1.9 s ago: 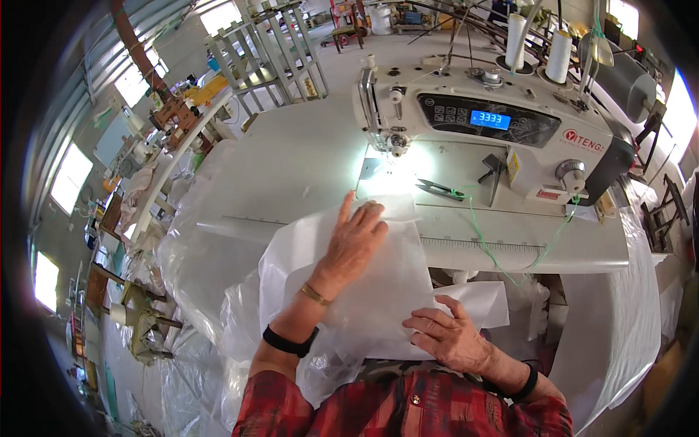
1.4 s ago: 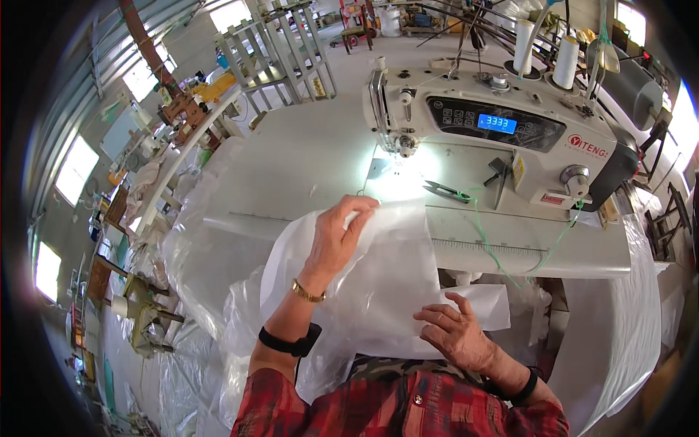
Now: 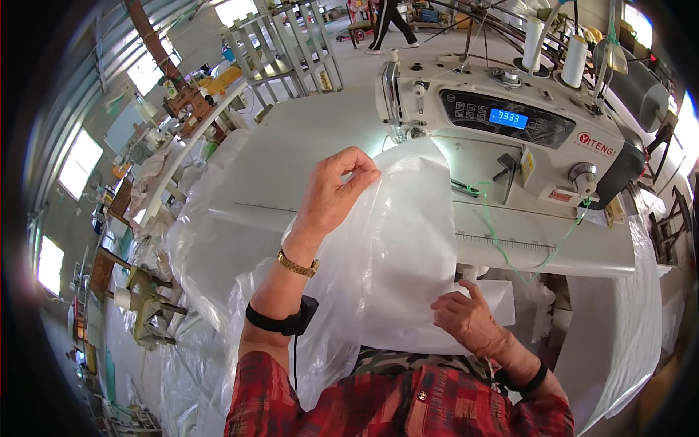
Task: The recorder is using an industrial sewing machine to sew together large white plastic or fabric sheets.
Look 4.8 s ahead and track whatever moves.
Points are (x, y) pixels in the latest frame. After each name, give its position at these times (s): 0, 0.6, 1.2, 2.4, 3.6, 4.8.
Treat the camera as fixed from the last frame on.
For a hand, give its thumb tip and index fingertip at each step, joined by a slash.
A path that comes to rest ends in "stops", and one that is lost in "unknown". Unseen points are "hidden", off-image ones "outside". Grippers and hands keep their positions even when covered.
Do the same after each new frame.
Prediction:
white woven fabric sheet: (406, 268) (409, 280) (412, 285) (400, 293) (383, 305) (418, 302)
clear plastic sheet: (322, 317) (331, 298) (335, 309) (332, 334) (326, 342) (350, 318)
left hand: (375, 174)/(366, 176) (381, 180)/(372, 182) (381, 192)/(367, 197) (384, 228)/(372, 218) (386, 221)/(352, 233) (404, 187)/(354, 215)
right hand: (440, 323)/(439, 317) (396, 210)/(399, 203) (426, 199)/(432, 200) (426, 182)/(427, 181) (412, 204)/(403, 175) (433, 254)/(472, 193)

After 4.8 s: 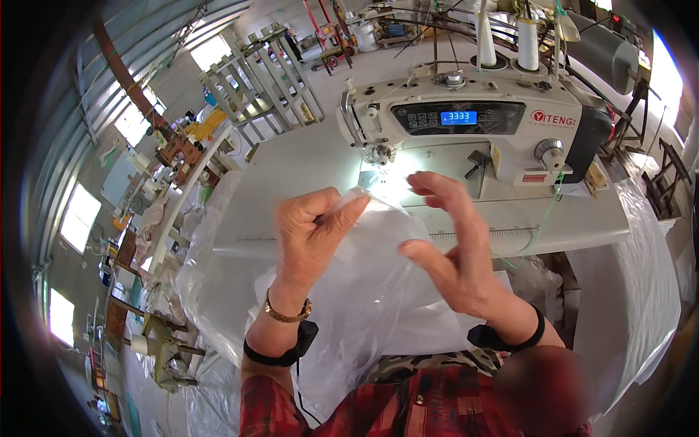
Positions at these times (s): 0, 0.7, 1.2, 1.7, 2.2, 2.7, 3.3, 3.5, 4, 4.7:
white woven fabric sheet: (393, 295) (390, 316) (390, 316) (387, 316) (376, 287) (390, 282) (392, 280) (388, 286) (379, 285) (397, 283)
clear plastic sheet: (344, 322) (337, 334) (339, 329) (338, 341) (334, 315) (355, 315) (357, 320) (349, 326) (341, 325) (344, 308)
left hand: (363, 198)/(327, 229) (378, 220)/(354, 241) (379, 217)/(371, 234) (373, 212)/(380, 230) (348, 168)/(341, 175) (387, 185)/(381, 187) (385, 187)/(379, 186) (388, 205)/(383, 193) (386, 214)/(380, 193) (385, 208)/(381, 192)
right hand: (395, 249)/(422, 191) (382, 252)/(406, 255) (397, 252)/(390, 222) (402, 259)/(387, 220) (405, 257)/(404, 245) (402, 199)/(397, 193) (403, 205)/(393, 196) (400, 203)/(393, 194) (396, 201)/(393, 192) (393, 200)/(392, 191)

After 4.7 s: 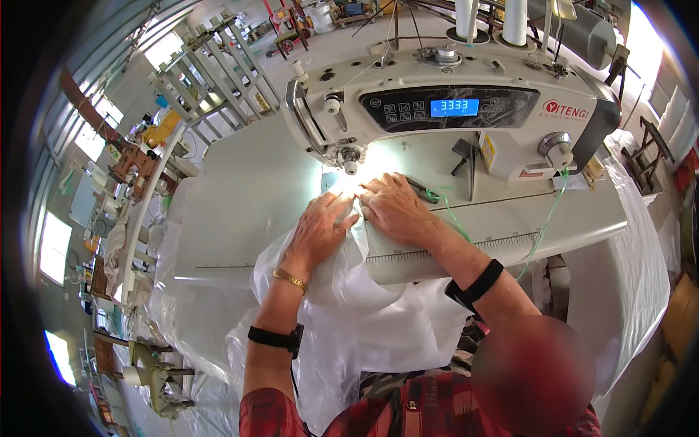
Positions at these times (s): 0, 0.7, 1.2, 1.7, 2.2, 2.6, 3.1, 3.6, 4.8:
white woven fabric sheet: (382, 311) (375, 309) (360, 329) (360, 329) (360, 329) (360, 329) (360, 329) (360, 329) (375, 290)
clear plastic sheet: (325, 339) (328, 352) (307, 341) (305, 369) (313, 377) (321, 375) (319, 369) (318, 374) (296, 369)
left hand: (357, 217)/(350, 196) (343, 213)/(338, 202) (346, 386)/(317, 364) (316, 411)/(315, 409) (367, 424)/(366, 422) (382, 427)/(371, 416) (386, 411)/(378, 408) (388, 423)/(380, 416) (333, 373)/(340, 374)
right hand: (366, 207)/(363, 194) (367, 208)/(366, 193) (384, 315)/(387, 297) (356, 369)/(359, 374) (361, 388)/(347, 388) (373, 380)/(361, 384) (389, 331)/(384, 337) (369, 388)/(362, 386) (401, 282)/(402, 262)

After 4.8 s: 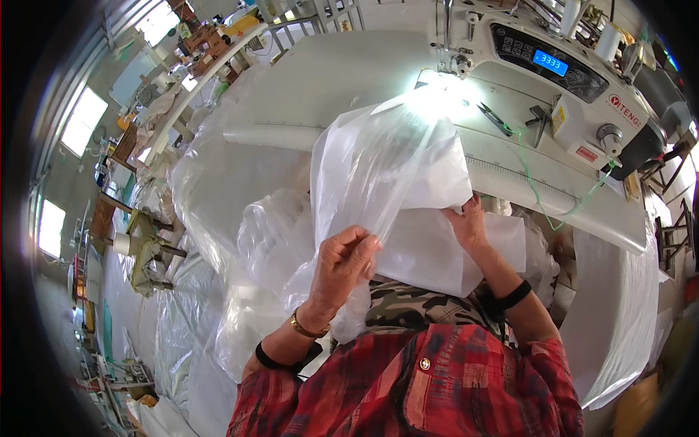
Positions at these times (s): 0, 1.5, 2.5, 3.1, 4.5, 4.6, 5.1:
white woven fabric sheet: (421, 202) (407, 222) (405, 219) (411, 215) (410, 184) (411, 181) (409, 141)
clear plastic sheet: (339, 224) (351, 240) (353, 237) (353, 233) (346, 218) (348, 215) (346, 178)
left hand: (376, 238)/(379, 245) (380, 276)/(386, 280) (392, 282)/(396, 282) (371, 281)/(374, 279) (397, 279)/(400, 276) (397, 263)/(403, 257) (416, 183)/(414, 182)
right hand: (445, 206)/(454, 187) (399, 301)/(400, 311) (397, 313)/(407, 307) (392, 327)/(387, 318) (435, 139)/(441, 124) (435, 139)/(441, 122) (432, 144)/(438, 124)

